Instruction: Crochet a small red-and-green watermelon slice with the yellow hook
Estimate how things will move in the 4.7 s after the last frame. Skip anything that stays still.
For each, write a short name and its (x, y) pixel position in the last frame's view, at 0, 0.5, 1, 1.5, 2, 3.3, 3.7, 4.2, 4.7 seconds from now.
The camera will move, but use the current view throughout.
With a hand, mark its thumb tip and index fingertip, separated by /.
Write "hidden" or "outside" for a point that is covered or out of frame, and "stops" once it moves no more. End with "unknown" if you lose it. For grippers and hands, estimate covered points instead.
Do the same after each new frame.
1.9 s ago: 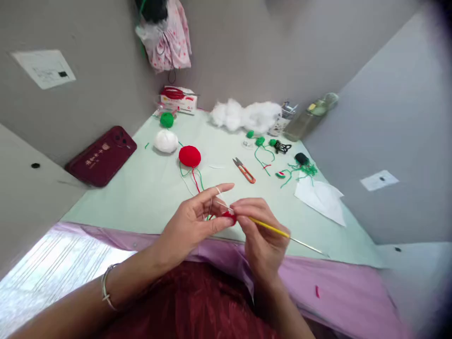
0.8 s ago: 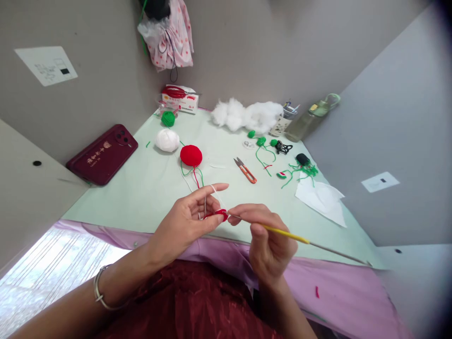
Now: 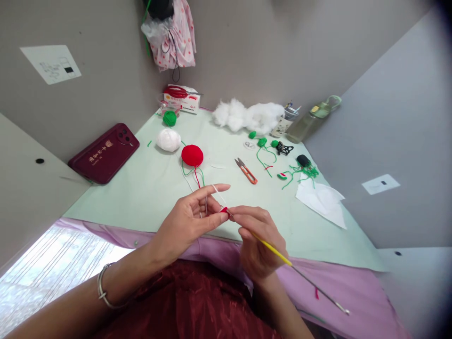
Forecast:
yellow crochet hook: (274, 250) (279, 215) (278, 220) (272, 210) (279, 213) (279, 219) (270, 210) (279, 211) (239, 255)
red and white crochet piece: (225, 213) (224, 213) (218, 210) (225, 212) (222, 215) (214, 207) (225, 211) (222, 213) (224, 209)
left hand: (233, 213)/(230, 188) (228, 207)/(230, 186) (229, 201)/(232, 190) (231, 212)/(231, 188) (226, 208)/(231, 193) (225, 201)/(229, 190) (232, 212)/(229, 185) (227, 207)/(230, 189) (228, 208)/(230, 191)
right hand: (240, 228)/(232, 217) (256, 208)/(244, 209) (248, 208)/(239, 205) (249, 204)/(236, 205) (256, 208)/(244, 212) (248, 207)/(239, 204) (246, 205)/(235, 205) (258, 207)/(244, 210) (228, 224)/(217, 217)

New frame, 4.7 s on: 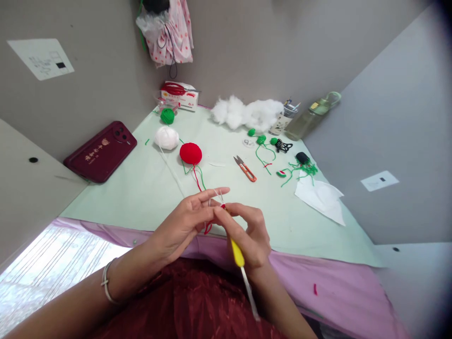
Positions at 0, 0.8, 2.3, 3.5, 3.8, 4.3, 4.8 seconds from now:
yellow crochet hook: (237, 252) (271, 206) (262, 199) (250, 259) (259, 255) (253, 260) (247, 260)
left hand: (227, 205)/(229, 189) (223, 201)/(226, 186) (228, 204)/(227, 184) (228, 209)/(225, 182) (219, 195)/(225, 178) (221, 202)/(219, 183) (223, 202)/(217, 173)
right hand: (227, 222)/(216, 215) (249, 201)/(237, 201) (248, 196)/(243, 198) (225, 223)/(220, 217) (224, 227)/(222, 218) (230, 229)/(217, 219) (228, 226)/(217, 217)

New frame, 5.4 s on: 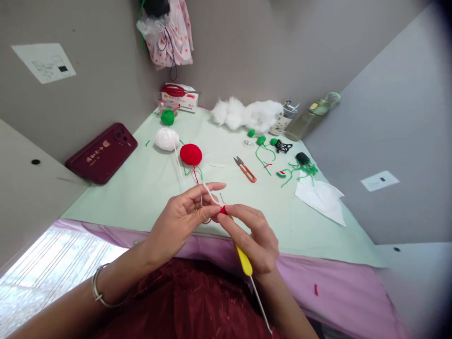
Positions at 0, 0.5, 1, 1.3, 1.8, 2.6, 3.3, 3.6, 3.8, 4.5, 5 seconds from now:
yellow crochet hook: (244, 260) (242, 261) (244, 263) (244, 262) (270, 248) (236, 256) (247, 209) (211, 207) (184, 200) (167, 163) (162, 199)
red and white crochet piece: (221, 212) (221, 212) (223, 212) (226, 212) (225, 217) (217, 214) (209, 211) (188, 201) (178, 204) (165, 182) (169, 196)
orange thread snips: (245, 169) (245, 169) (245, 169) (245, 169) (245, 169) (245, 169) (245, 169) (245, 169) (245, 169) (241, 168) (189, 209)
left hand: (224, 203)/(225, 186) (223, 202)/(227, 185) (225, 206)/(226, 183) (230, 210)/(230, 186) (230, 207)/(228, 187) (231, 208)/(228, 185) (216, 200)/(211, 208) (197, 187)/(191, 200) (185, 188)/(180, 195) (175, 175)/(171, 173) (173, 179)/(166, 192)
right hand: (226, 224)/(217, 216) (225, 226)/(215, 218) (229, 227)/(219, 217) (230, 228)/(222, 219) (240, 225)/(230, 213) (226, 220)/(218, 211) (220, 205)/(218, 189) (201, 207)/(194, 211) (209, 191)/(204, 198) (245, 162)/(230, 175) (190, 214)/(182, 229)

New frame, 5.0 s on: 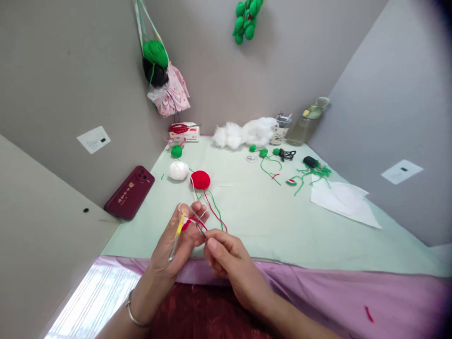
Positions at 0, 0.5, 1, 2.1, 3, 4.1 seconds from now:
yellow crochet hook: (180, 227) (177, 231) (177, 237) (246, 223) (246, 219) (255, 216)
red and white crochet piece: (186, 223) (185, 226) (186, 229) (218, 223) (221, 227) (221, 227)
orange thread snips: (203, 233) (199, 235) (200, 234) (250, 194) stops
left hand: (187, 208)/(183, 219) (190, 209)/(182, 218) (191, 215)/(184, 222) (222, 221)/(216, 199) (223, 222)/(221, 204) (220, 222)/(218, 199)
right hand: (205, 237)/(201, 252) (203, 241)/(192, 250) (201, 237)/(189, 247) (230, 218)/(220, 214) (223, 218)/(227, 218) (235, 217)/(227, 216)

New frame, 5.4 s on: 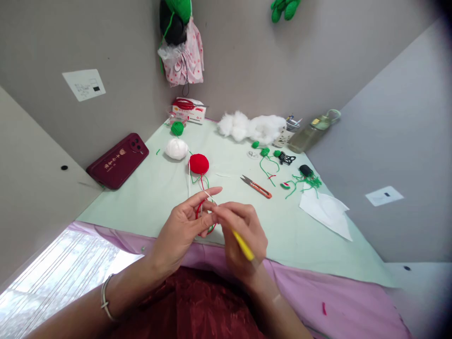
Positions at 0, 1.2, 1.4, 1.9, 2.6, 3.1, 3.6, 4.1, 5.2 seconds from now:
yellow crochet hook: (244, 246) (273, 215) (275, 234) (273, 229) (261, 218) (273, 224) (272, 238) (270, 219) (274, 224)
right hand: (221, 220)/(213, 211) (248, 212)/(237, 213) (244, 222)/(230, 218) (242, 218)/(229, 214) (238, 210)/(228, 210) (244, 217)/(231, 214) (241, 226)/(228, 222) (245, 214)/(233, 213) (246, 217)/(233, 214)

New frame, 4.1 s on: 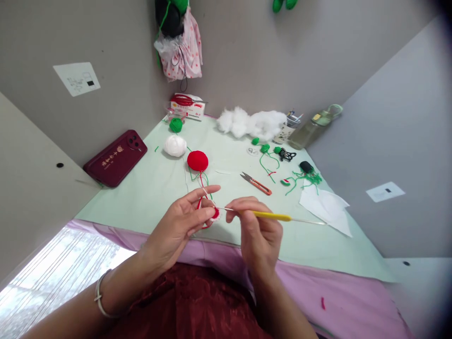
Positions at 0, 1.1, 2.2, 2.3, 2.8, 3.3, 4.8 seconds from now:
yellow crochet hook: (270, 216) (274, 220) (261, 214) (265, 213) (232, 254) (249, 242) (225, 267)
red and white crochet piece: (215, 214) (216, 212) (219, 211) (219, 212) (213, 210) (219, 215) (201, 242)
left hand: (220, 204)/(220, 188) (221, 208)/(221, 189) (221, 205)/(221, 186) (224, 208)/(224, 189) (223, 208)/(219, 183) (228, 210)/(224, 188) (216, 231)/(224, 232)
right hand: (244, 210)/(232, 210) (246, 214)/(232, 211) (239, 207)/(228, 206) (239, 206)/(229, 205) (224, 226)/(212, 215) (227, 218)/(217, 210) (248, 159)/(244, 164)

